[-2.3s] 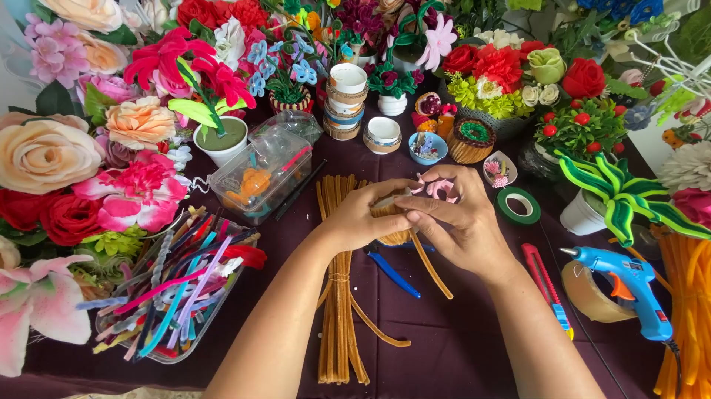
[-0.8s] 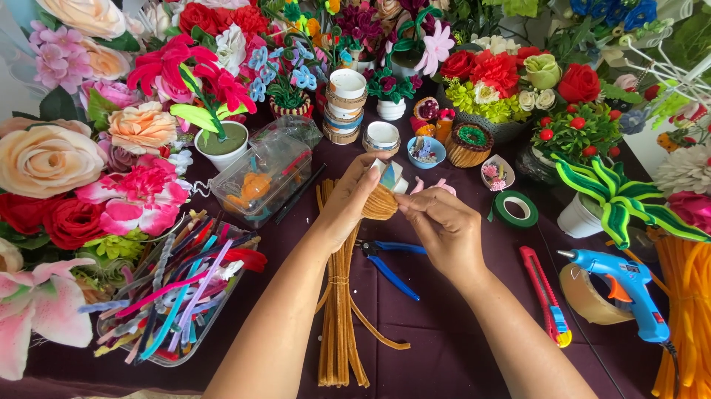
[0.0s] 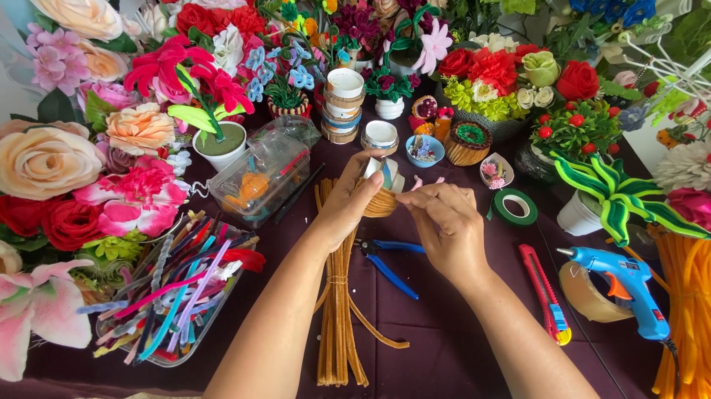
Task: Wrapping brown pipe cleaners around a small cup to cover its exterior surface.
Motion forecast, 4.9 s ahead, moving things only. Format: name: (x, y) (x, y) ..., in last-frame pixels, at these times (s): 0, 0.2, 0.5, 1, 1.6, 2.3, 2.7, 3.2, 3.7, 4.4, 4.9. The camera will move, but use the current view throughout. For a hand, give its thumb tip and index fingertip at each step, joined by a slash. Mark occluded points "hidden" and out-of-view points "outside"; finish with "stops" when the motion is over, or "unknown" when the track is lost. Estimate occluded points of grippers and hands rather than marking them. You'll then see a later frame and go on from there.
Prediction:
small cup partly wrapped in brown pipe cleaners: (382, 186) (382, 187) (382, 189) (381, 185) (362, 172) (346, 165) (356, 170) (360, 171) (362, 175) (364, 171) (382, 183)
blue-handled wire cutters: (384, 257) (384, 257) (384, 257) (384, 257) (384, 257) (399, 216) (399, 205) (397, 206) (395, 211) (386, 253) (386, 253)
short brown pipe cleaner: hidden hidden hidden hidden (411, 172) (396, 152) (407, 159) (414, 164) (418, 175) (410, 202) (404, 223)
left hand: (379, 179)/(384, 161) (381, 177)/(387, 156) (382, 179)/(387, 155) (381, 175)/(383, 152) (363, 159)/(367, 146) (347, 155)/(331, 136) (360, 162)/(343, 140) (365, 165)/(347, 141) (368, 169)/(354, 148) (365, 158)/(367, 153) (393, 182)/(382, 150)
right hand: (409, 200)/(401, 198) (408, 200)/(400, 197) (409, 199)/(398, 197) (410, 201)/(397, 197) (382, 231)/(398, 233) (393, 224)/(385, 216) (396, 214)/(387, 201) (392, 212)/(383, 217) (390, 210)/(382, 227) (396, 214)/(395, 209) (407, 189)/(403, 186)

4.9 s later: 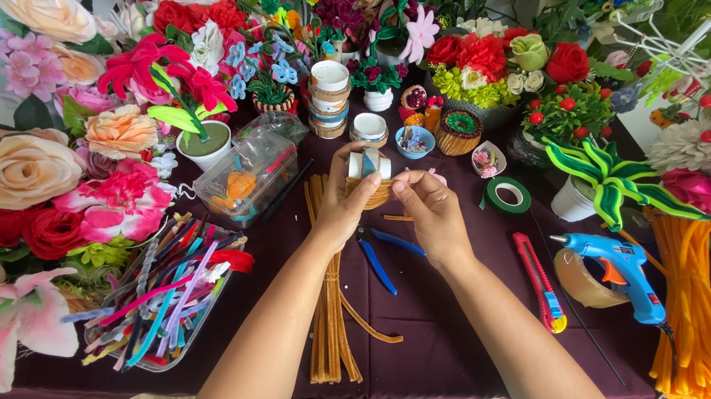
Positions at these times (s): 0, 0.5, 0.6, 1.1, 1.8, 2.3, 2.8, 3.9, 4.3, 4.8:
small cup partly wrapped in brown pipe cleaners: (370, 177) (372, 178) (373, 178) (372, 175) (376, 178) (376, 177) (373, 182) (374, 187) (373, 190) (376, 228)
left hand: (381, 176)/(368, 144) (384, 182)/(370, 144) (385, 182)/(372, 143) (393, 187)/(368, 145) (380, 178)/(371, 144) (381, 176)/(377, 145) (366, 169)/(377, 144) (378, 181)/(380, 156) (382, 195)/(374, 166) (377, 229)/(386, 202)
right hand: (396, 183)/(392, 180) (397, 184)/(394, 187) (395, 185)/(392, 187) (395, 185)/(394, 188) (391, 189)/(393, 191) (391, 188)/(391, 190) (388, 195)/(390, 186) (380, 210)/(388, 203) (381, 209)/(386, 203) (392, 238)/(390, 234)

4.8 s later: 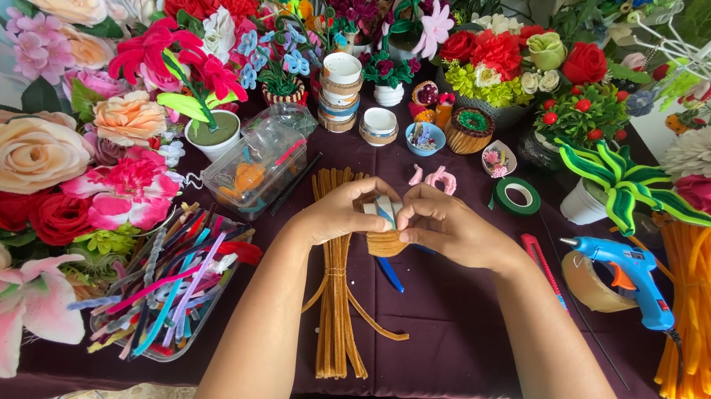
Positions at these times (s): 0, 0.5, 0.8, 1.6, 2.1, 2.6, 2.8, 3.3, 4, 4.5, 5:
small cup partly wrapped in brown pipe cleaners: (384, 224) (387, 237) (388, 238) (388, 195) (387, 197) (389, 196) (382, 195) (388, 181) (373, 166) (377, 177) (377, 178)
short brown pipe cleaner: (403, 215) (403, 215) (403, 215) (403, 215) (403, 215) (403, 215) (403, 215) (403, 215) (408, 211) (392, 177) (394, 191)
left hand: (385, 225)/(395, 198) (390, 244)/(392, 218) (391, 247)/(392, 223) (389, 205)/(375, 178) (387, 211)/(369, 177) (397, 214)/(376, 180) (388, 205)/(370, 178) (386, 179)/(370, 148) (385, 192)/(371, 141) (390, 205)/(382, 150) (393, 182)/(381, 146)
right hand: (401, 235)/(399, 231) (400, 245)/(402, 242) (400, 247)/(400, 244) (397, 208)/(400, 182) (396, 211)/(396, 182) (401, 213)/(396, 185) (396, 212)/(391, 180) (395, 197)/(408, 167) (424, 216)/(429, 215) (404, 185)/(403, 186) (401, 190)/(397, 191)

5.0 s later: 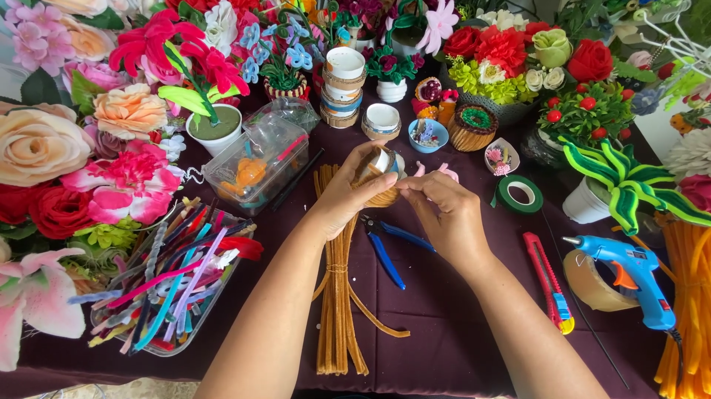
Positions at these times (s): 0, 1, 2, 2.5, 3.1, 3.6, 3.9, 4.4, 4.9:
small cup partly wrapped in brown pipe cleaners: (379, 175) (386, 201) (390, 219) (391, 219) (391, 215) (392, 211) (392, 201) (378, 173) (381, 178)
short brown pipe cleaner: (397, 189) (403, 218) (409, 243) (410, 243) (408, 244) (404, 244) (409, 234) hidden hidden
left hand: (395, 179)/(383, 143) (405, 206)/(403, 171) (412, 232)/(412, 192) (411, 235)/(414, 191) (413, 236)/(415, 187) (408, 239)/(407, 186) (411, 224)/(407, 176) (397, 182)/(388, 149) (400, 184)/(392, 153)
right hand: (403, 188)/(400, 188) (409, 196)/(403, 187) (402, 213)/(395, 207) (399, 213)/(396, 206) (399, 219)/(398, 206) (401, 225)/(398, 215) (401, 214)/(399, 195) (398, 194)/(398, 188) (403, 186)/(402, 188)

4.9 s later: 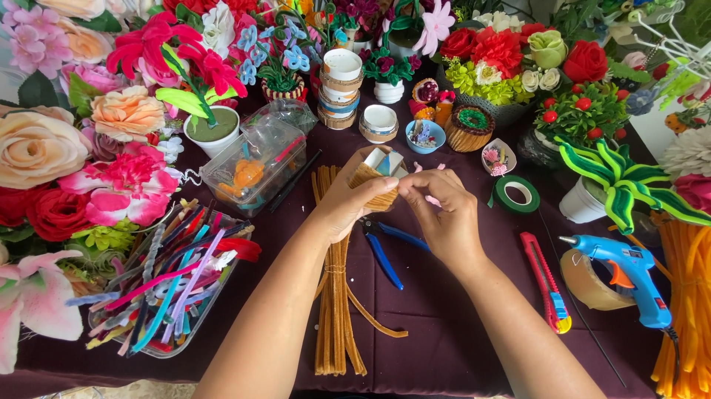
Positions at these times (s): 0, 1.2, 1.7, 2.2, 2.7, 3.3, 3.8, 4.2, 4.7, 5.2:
small cup partly wrapped in brown pipe cleaners: (378, 178) (383, 167) (382, 166) (383, 167) (386, 174) (356, 169) (354, 169) (351, 169) (354, 182) (368, 201)
long brown pipe cleaner: (359, 306) (359, 306) (359, 306) (359, 306) (359, 306) (355, 302) (365, 314) (520, 315) (420, 214) (394, 233)
left hand: (397, 184)/(389, 153) (408, 185)/(377, 134) (408, 187)/(379, 134) (408, 188)/(384, 138) (383, 162)/(389, 143) (341, 146)/(347, 143) (341, 150)/(347, 146) (338, 148)/(345, 147) (331, 148)/(369, 172) (361, 169)/(400, 187)
right hand: (400, 187)/(399, 188) (408, 178)/(405, 183) (399, 182)/(402, 182) (399, 185)/(394, 187) (403, 184)/(396, 183) (361, 321)/(368, 300) (412, 389)/(422, 379) (614, 366)/(631, 376) (449, 240)/(445, 237) (444, 209)/(430, 227)

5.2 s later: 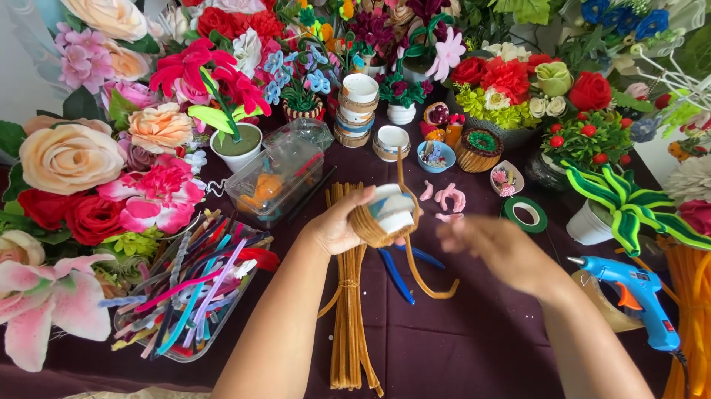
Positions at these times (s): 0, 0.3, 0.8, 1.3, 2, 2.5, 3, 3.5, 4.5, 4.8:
small cup partly wrapped in brown pipe cleaners: (384, 215) (400, 233) (392, 192) (389, 185) (381, 181) (392, 196) (393, 197) (380, 182) stops
long brown pipe cleaner: (409, 246) (416, 272) (426, 184) (413, 199) (407, 200) (439, 286) (430, 288) (439, 262) (465, 280) (465, 280)
left hand: (379, 185)/(415, 203) (398, 207)/(432, 222) (402, 197)/(395, 166) (408, 198)/(389, 158) (400, 185)/(384, 157) (417, 210)/(407, 173) (415, 224)/(407, 176) (404, 188)/(387, 159) (390, 178)/(389, 162) (394, 180)/(395, 163)
right hand: (457, 225)/(442, 242) (418, 184)/(410, 184) (427, 196)/(424, 177) (416, 204)/(409, 194) (408, 207)/(403, 191) (414, 195)/(404, 190) (408, 208)/(402, 199) (400, 215)/(410, 195) (405, 198)/(400, 200) (408, 198)/(404, 200)

